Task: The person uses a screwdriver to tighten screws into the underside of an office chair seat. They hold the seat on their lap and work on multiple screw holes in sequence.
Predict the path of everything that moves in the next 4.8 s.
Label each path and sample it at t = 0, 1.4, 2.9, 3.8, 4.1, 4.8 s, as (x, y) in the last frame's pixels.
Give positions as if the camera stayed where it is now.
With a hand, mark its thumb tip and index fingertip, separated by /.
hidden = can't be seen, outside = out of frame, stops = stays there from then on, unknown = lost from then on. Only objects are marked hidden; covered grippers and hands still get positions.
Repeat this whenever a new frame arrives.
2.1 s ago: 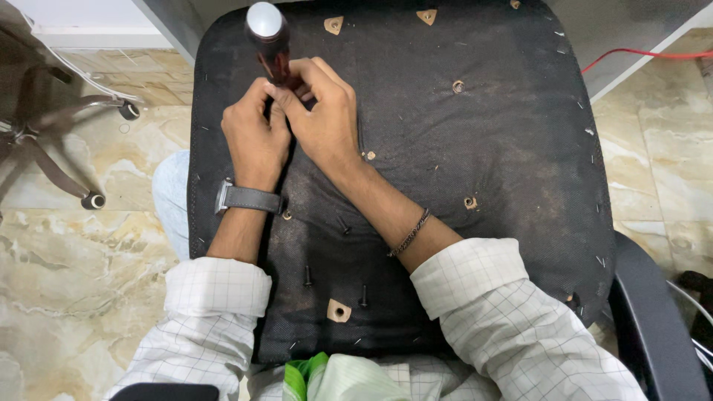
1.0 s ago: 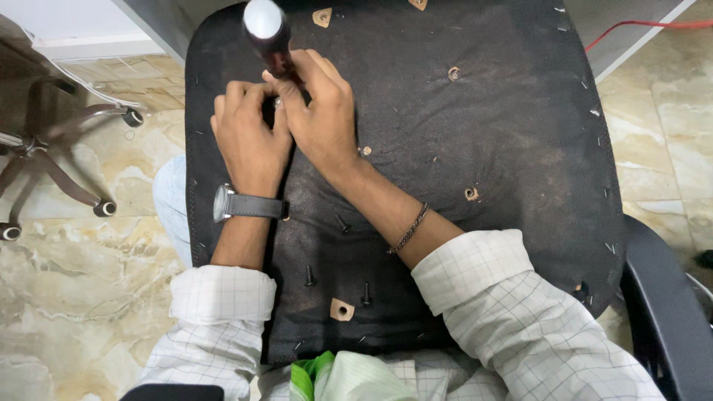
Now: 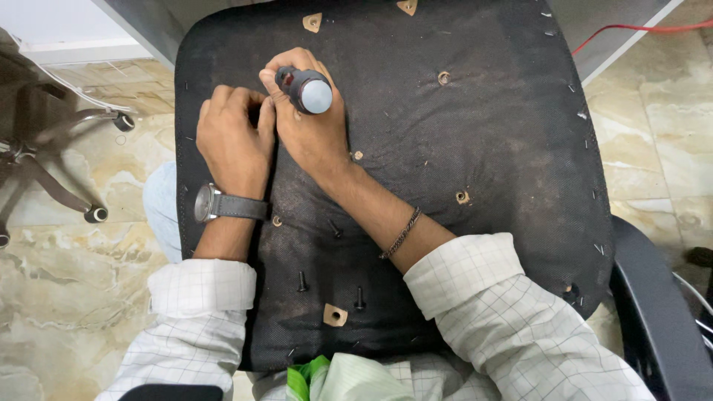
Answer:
red and black screwdriver: (296, 86) (301, 50) (541, 110) (509, 162) (495, 174) (481, 207)
black office chair seat: (384, 165) (384, 165) (384, 165) (384, 165) (384, 165) (354, 181)
silver bolt: hidden (292, 182) (254, 210) stops
left hand: (271, 103)/(261, 107) (287, 166)/(275, 174) (425, 236)/(413, 205) (370, 212)/(363, 200) (235, 212)/(224, 202) (212, 309)/(210, 305)
right hand: (262, 74)/(273, 73) (268, 64)/(276, 63) (485, 143)/(483, 143) (434, 182)/(444, 181) (424, 189)/(427, 200) (429, 190)/(435, 235)

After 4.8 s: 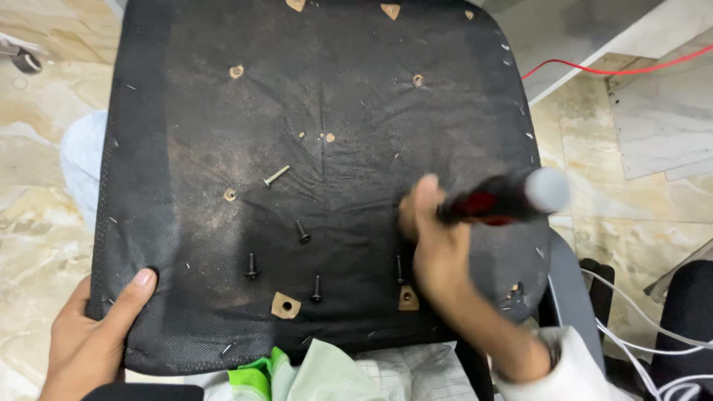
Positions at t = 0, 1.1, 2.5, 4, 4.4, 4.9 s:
red and black screwdriver: (474, 205) (509, 160) (558, 166) (536, 142) (544, 127) (543, 148)
black office chair seat: (325, 154) (315, 165) stops
black screw: (399, 270) (377, 255) hidden (425, 183) (409, 164) (426, 205)
left hand: (144, 282)/(134, 275) (363, 272)/(367, 245) (373, 219)/(369, 199) (408, 194)/(406, 186) (403, 180)/(404, 174) (415, 222)/(404, 215)
right hand: (428, 181)/(422, 225) (449, 163)/(440, 214) (507, 152)/(483, 196) (493, 168)/(464, 195) (514, 141)/(486, 174) (489, 176)/(461, 193)

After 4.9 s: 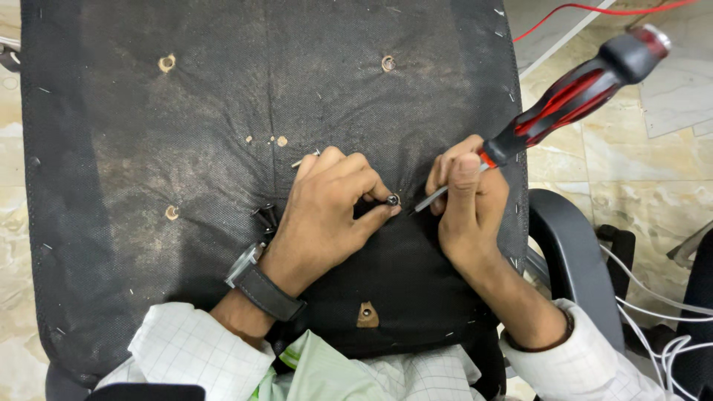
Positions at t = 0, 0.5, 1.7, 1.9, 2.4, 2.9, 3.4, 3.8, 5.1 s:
red and black screwdriver: (533, 125) (524, 151) (519, 148) (525, 143) (529, 152) (521, 170) (508, 161) (496, 163) (451, 132)
left hand: (396, 211)/(384, 204) (387, 212)/(380, 201) (394, 212)/(394, 197) (395, 213)/(397, 196) (394, 207)/(398, 194) (397, 211)/(392, 198) (395, 212)/(392, 198) (397, 216)/(394, 198) (394, 208)/(381, 189)
right hand: (471, 159)/(445, 177) (445, 173)/(420, 182) (438, 167)/(420, 185) (446, 163)/(427, 180) (457, 163)/(433, 180) (441, 175)/(426, 182) (431, 179)/(418, 187) (417, 179)/(414, 188) (404, 181)/(398, 172)

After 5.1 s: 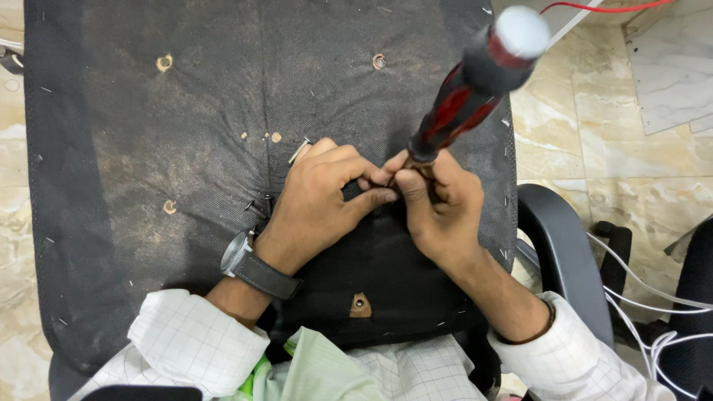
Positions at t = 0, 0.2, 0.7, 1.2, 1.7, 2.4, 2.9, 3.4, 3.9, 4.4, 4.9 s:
red and black screwdriver: (446, 120) (420, 171) (407, 132) (454, 100) (462, 97) (446, 141) (446, 130) (436, 129) (440, 165) (424, 131) (444, 121)
left hand: (391, 198)/(379, 179) (386, 196)/(380, 182) (388, 199)/(379, 189) (393, 199)/(383, 184) (392, 198)/(380, 182) (388, 196)/(380, 183) (386, 199)/(379, 183) (387, 199)/(380, 180) (384, 197)/(381, 182) (395, 197)/(394, 170) (398, 197)/(385, 183)
right hand: (400, 169)/(395, 162) (378, 186)/(385, 184) (387, 176)/(391, 167) (399, 164)/(423, 155) (413, 161)/(404, 150) (391, 176)/(399, 171) (396, 172)/(394, 157) (392, 175)/(399, 165) (383, 181)/(387, 178) (402, 173)/(394, 165) (409, 173)/(404, 158)

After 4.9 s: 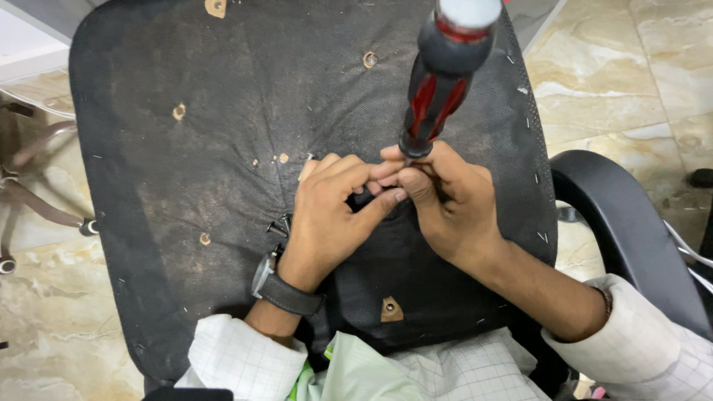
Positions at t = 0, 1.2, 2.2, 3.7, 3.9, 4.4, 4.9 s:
red and black screwdriver: (429, 109) (435, 119) (423, 136) (410, 148) (407, 138) (414, 127) (435, 124)
left hand: (401, 196)/(386, 184) (396, 200)/(386, 187) (392, 202)/(378, 191) (386, 199)/(379, 185) stops
right hand: (401, 172)/(395, 156) (402, 175)/(396, 166) (384, 181)/(381, 168) (379, 187)/(387, 176) (382, 183)/(382, 175) (384, 180)/(384, 168) (388, 177)/(389, 162)

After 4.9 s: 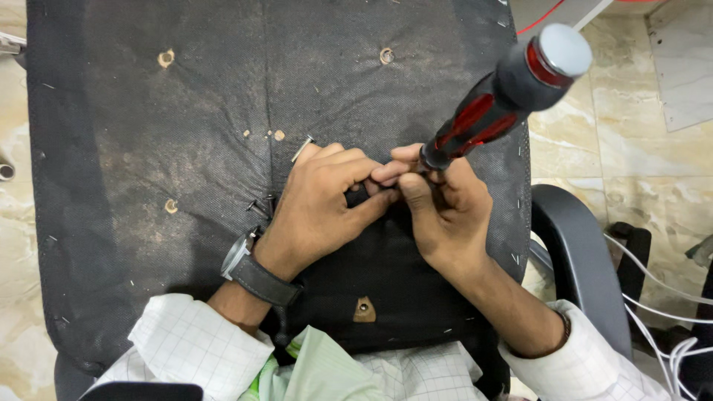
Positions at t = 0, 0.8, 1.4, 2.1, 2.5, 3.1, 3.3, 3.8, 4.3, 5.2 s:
red and black screwdriver: (463, 129) (448, 125) (450, 141) (464, 130) (471, 135) (448, 145) (434, 126) (448, 129) (447, 136) (444, 118)
right hand: (406, 174)/(407, 158) (402, 173)/(402, 163) (399, 177)/(408, 168) (413, 172)/(404, 156) (412, 174)/(395, 164) (395, 176)/(390, 172) (400, 173)/(396, 164) (399, 175)/(391, 158) (392, 175)/(393, 164) (400, 167)/(401, 159)

